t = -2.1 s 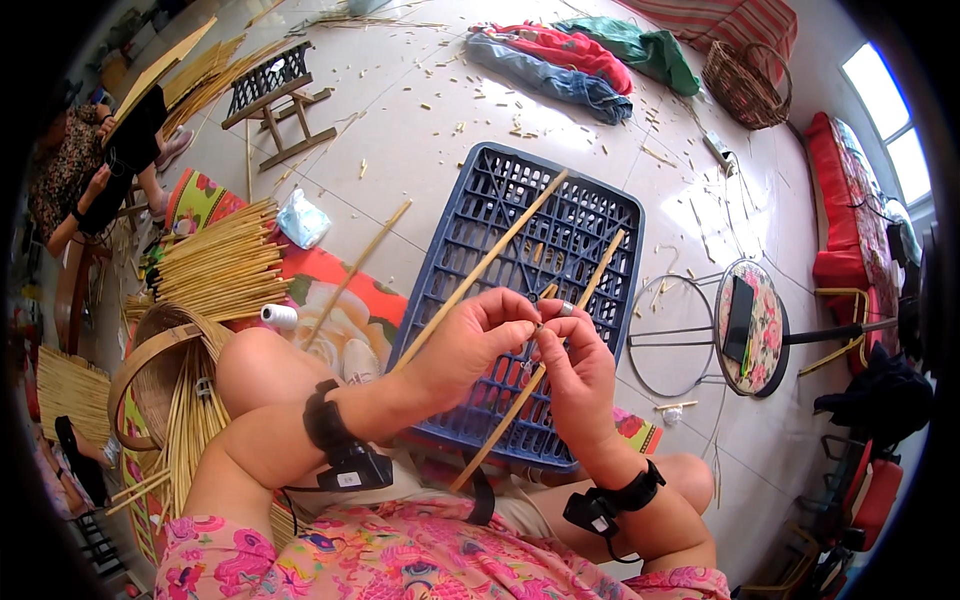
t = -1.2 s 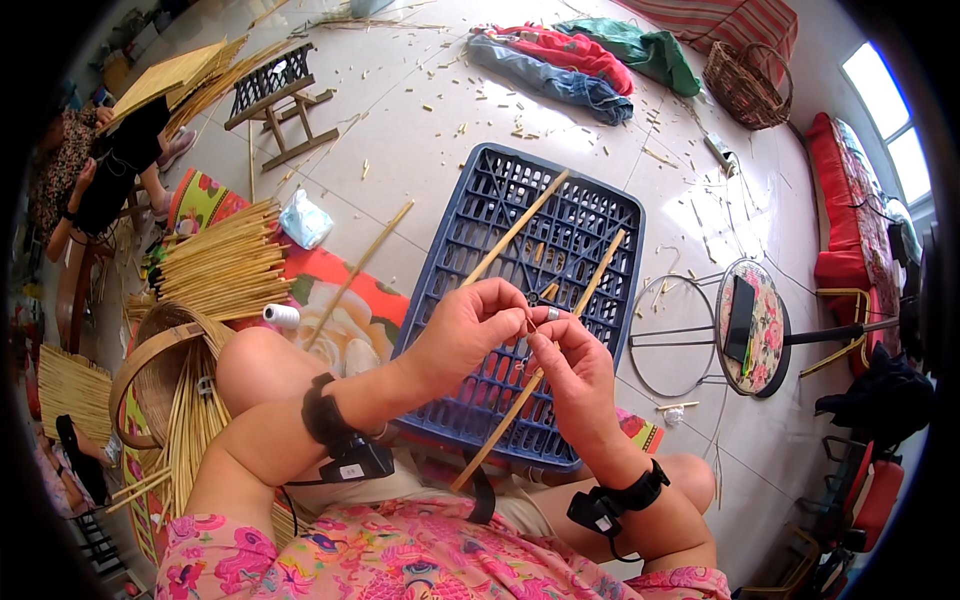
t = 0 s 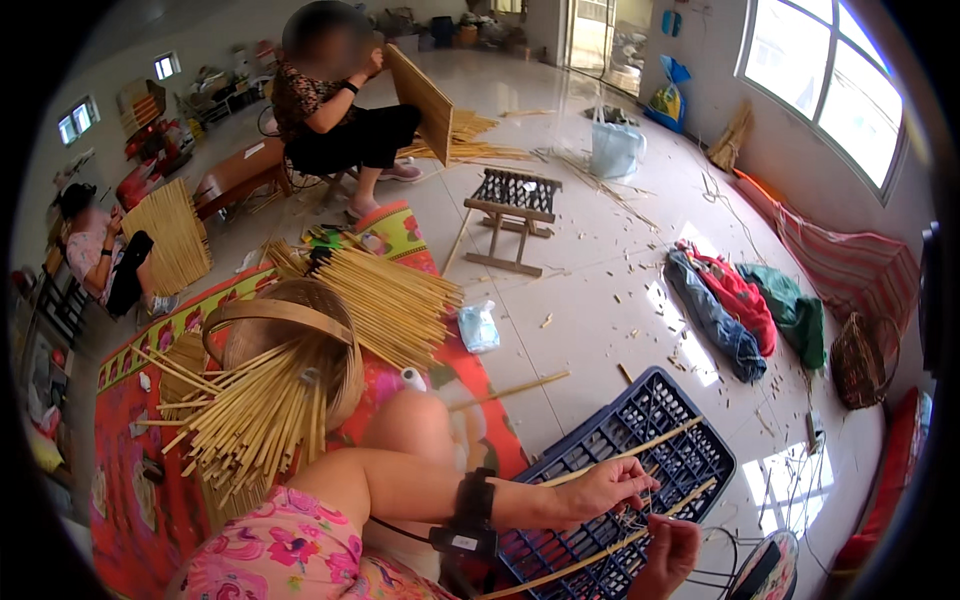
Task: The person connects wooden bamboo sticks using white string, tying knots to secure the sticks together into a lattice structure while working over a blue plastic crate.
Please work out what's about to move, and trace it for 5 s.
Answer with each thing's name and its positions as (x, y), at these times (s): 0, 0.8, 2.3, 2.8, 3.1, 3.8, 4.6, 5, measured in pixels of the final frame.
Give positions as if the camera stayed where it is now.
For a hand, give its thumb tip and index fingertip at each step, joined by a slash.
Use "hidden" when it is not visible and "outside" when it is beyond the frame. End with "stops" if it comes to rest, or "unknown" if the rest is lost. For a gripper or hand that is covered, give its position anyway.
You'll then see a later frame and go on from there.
bamboo stick: (618, 546) (618, 546) (618, 546) (618, 546) (618, 546) (615, 513) (620, 538) (629, 441)
white string with needle: (642, 507) hidden hidden (654, 522) (660, 522) (684, 516) (681, 536) (707, 517)
left hand: (650, 479)/(648, 488) (631, 489)/(659, 443) (643, 537)/(672, 518) (625, 518)/(629, 514) (612, 521)/(606, 517) (592, 529)/(587, 518) (592, 521)/(594, 524) (609, 435)/(608, 448)
right hand: (662, 532)/(659, 525) (695, 524)/(685, 528) (682, 520)/(675, 520) (708, 519)/(705, 518) (725, 517)/(720, 516) (744, 514)/(740, 511) (813, 533)/(814, 524) (802, 565)/(800, 565)

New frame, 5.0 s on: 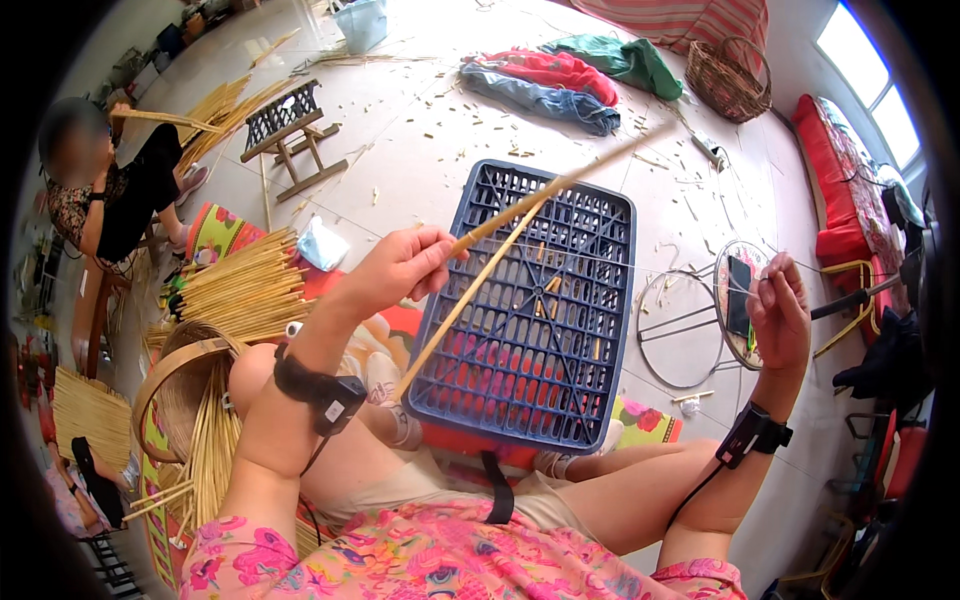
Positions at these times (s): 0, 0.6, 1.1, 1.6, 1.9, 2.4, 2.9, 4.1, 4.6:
bamboo stick: (468, 240) (466, 256) (498, 267) (517, 372) (512, 379) (516, 365) (516, 375) (513, 351) (512, 341)
white string with needle: (630, 267) (624, 252) (642, 279) (629, 336) (621, 320) (616, 304) (619, 316) (523, 413) (523, 416)
left hand: (450, 248)/(464, 261) (450, 261)/(446, 272) (500, 271)/(503, 287) (517, 373)/(512, 374) (506, 377)/(507, 374) (526, 350)/(517, 344) (518, 366)/(506, 373) (504, 349)/(500, 344) (505, 333)/(502, 331)
right hand: (780, 270)/(776, 270) (786, 271)/(780, 261) (819, 265)/(813, 248) (804, 261)/(796, 241) (760, 247)/(752, 233) (733, 235)/(724, 224) (776, 273)/(766, 255) (531, 341)/(538, 342) (525, 345)/(529, 343)

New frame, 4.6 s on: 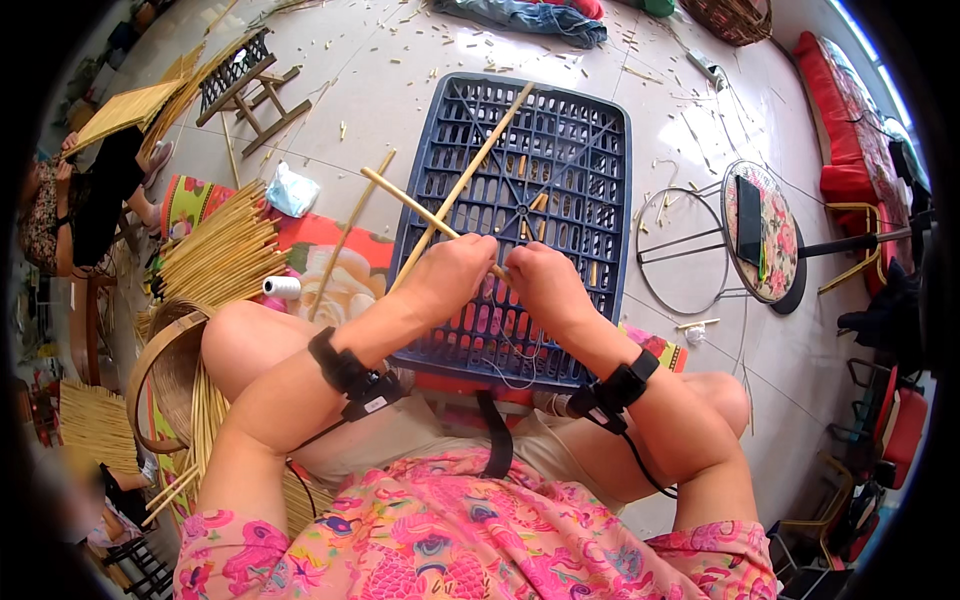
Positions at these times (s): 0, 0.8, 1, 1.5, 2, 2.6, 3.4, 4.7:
bamboo stick: (495, 270) (487, 264) (494, 259) (490, 257) (501, 265) (505, 265) (499, 258) (511, 351)
bamboo stick: (456, 190) (456, 190) (456, 190) (456, 190) (456, 190) (456, 190) (456, 190) (453, 210)
white string with needle: (513, 354) (508, 337) (507, 335) (546, 313) (562, 320) (625, 318) (620, 261) (600, 279)
left hand: (487, 262)/(482, 260) (492, 253)/(484, 252) (487, 253)/(481, 248) (479, 249)/(483, 241) (482, 260)/(491, 262) (499, 268)/(495, 265) (496, 257)/(498, 248) (442, 229)/(437, 223)
right hand: (510, 274)/(515, 271) (506, 287)/(495, 277) (507, 287)/(500, 277) (590, 378)/(594, 377) (609, 380)/(612, 378) (767, 383)/(788, 374) (821, 234)/(811, 218) (697, 188)/(688, 176)

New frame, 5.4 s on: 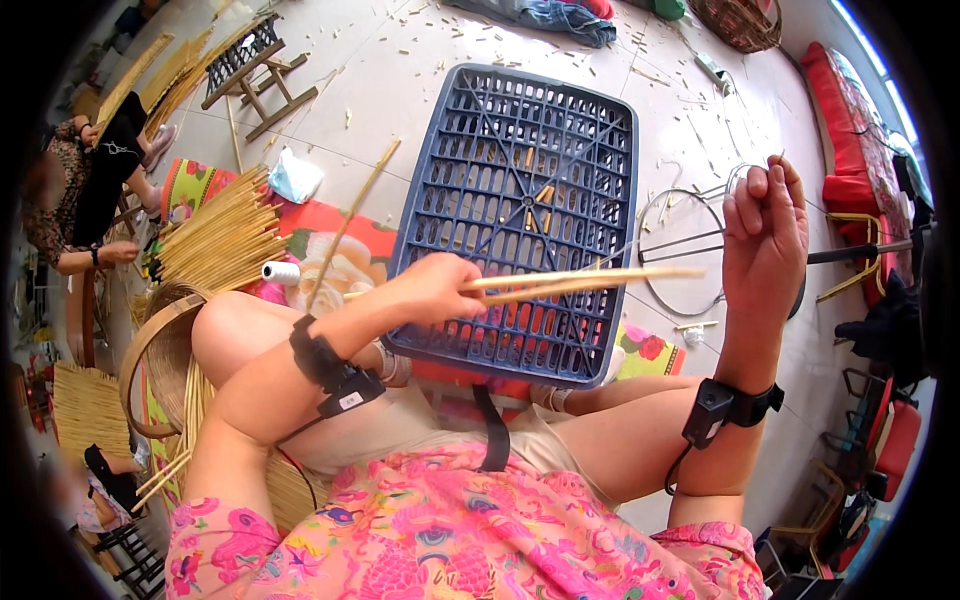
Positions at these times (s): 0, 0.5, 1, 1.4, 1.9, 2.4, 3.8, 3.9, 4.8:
bamboo stick: (502, 297) (481, 207) (485, 268) (487, 267) (498, 271) (491, 286) stops
bamboo stick: (480, 283) (462, 196) (465, 243) (477, 238) (493, 258) (500, 224) (514, 217) (514, 217) hidden
white string with needle: (622, 252) (646, 218) (636, 250) (631, 255) (626, 251) (620, 258) (521, 269) stops
left hand: (478, 311)/(474, 301) (474, 215)/(484, 218) (470, 274)/(466, 268) (465, 281)/(455, 254) (480, 278)/(473, 265) (498, 250)/(490, 226) (505, 215)/(519, 231) (506, 216)/(519, 234) unknown
right hand: (780, 177)/(772, 158) (821, 208)/(816, 200) (829, 203)/(824, 187) (763, 197)/(756, 175) (782, 195)/(773, 172) (759, 199)/(749, 178) (550, 238)/(553, 238) (545, 241)/(547, 243) (540, 254)/(534, 250)

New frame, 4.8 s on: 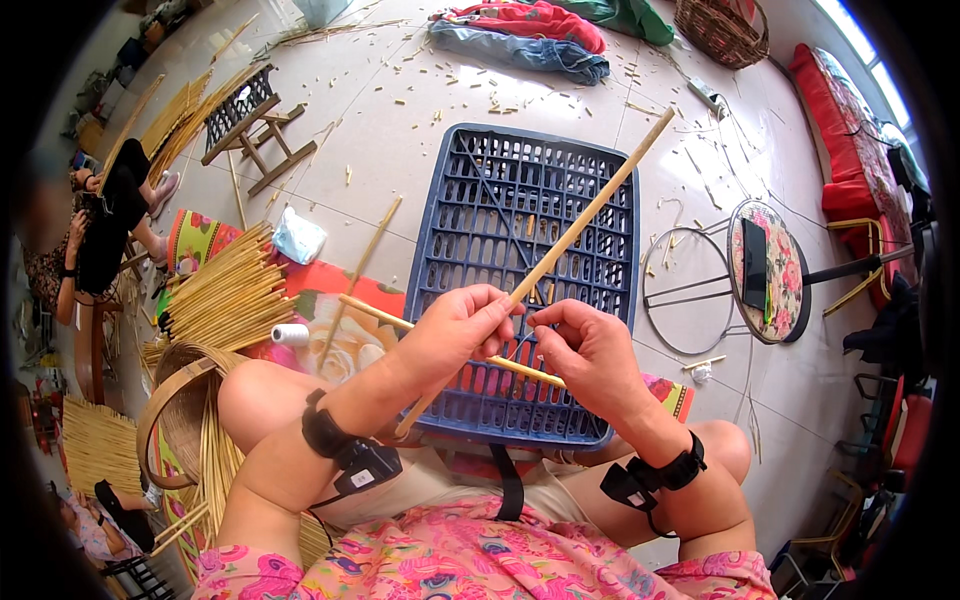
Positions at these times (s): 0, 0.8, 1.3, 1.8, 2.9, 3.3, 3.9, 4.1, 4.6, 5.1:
bamboo stick: (498, 361) (498, 361) (498, 361) (498, 361) (511, 340) (515, 337) (522, 332) (522, 321) (519, 331) (523, 344)
bamboo stick: hidden (518, 299) (525, 304) (529, 292) (507, 331) (512, 327) (520, 321) (518, 327) (516, 337) (517, 351)
white string with needle: (522, 348) (524, 350) (529, 350) (528, 347) (638, 302) (643, 295) (634, 274) stops
right hand: (543, 334)/(537, 328) (539, 327)/(538, 328) (536, 312)/(539, 314) (543, 286)/(552, 285) (821, 222)/(807, 210) (822, 226)/(807, 213) (799, 211)/(790, 192) (799, 212)/(790, 192) (800, 209)/(792, 188) (791, 187)/(783, 172)

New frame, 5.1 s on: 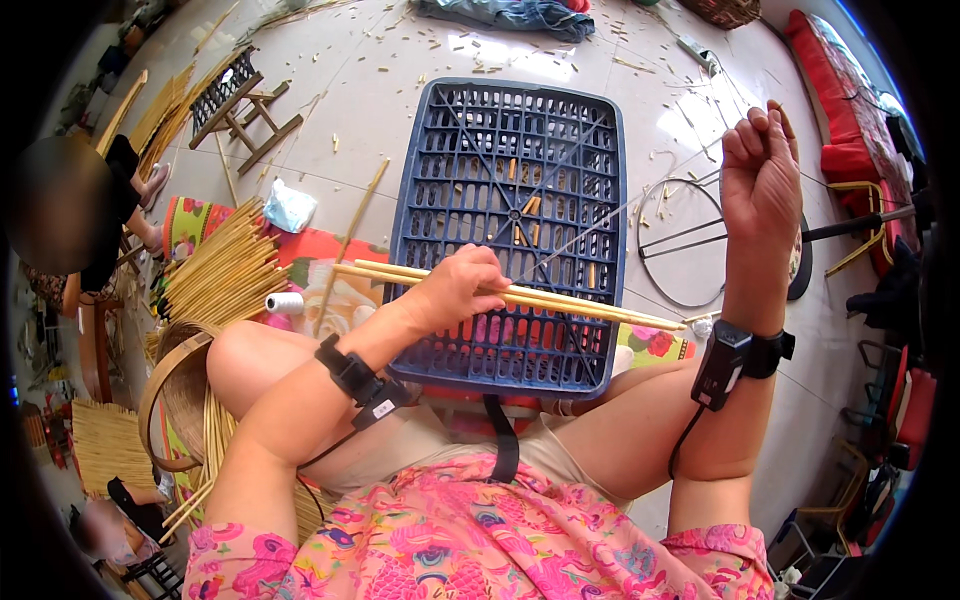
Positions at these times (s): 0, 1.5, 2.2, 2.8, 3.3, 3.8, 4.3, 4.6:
white string with needle: (622, 208) (624, 203) (534, 330) (529, 326) (525, 328) (521, 327) stops
left hand: (499, 301)/(505, 285) (510, 290)/(498, 282) (500, 268)/(490, 268) (501, 265)/(491, 269) (497, 263)/(489, 267) (494, 261)/(489, 266) (499, 266)/(491, 270) (499, 268)/(491, 270)
right hand: (777, 117)/(768, 102) (788, 120)/(776, 98) (553, 312)/(553, 307) (523, 270)/(519, 264) (518, 284)/(520, 271) (512, 291)/(503, 282) (527, 301)/(511, 288) (512, 302)/(505, 294)

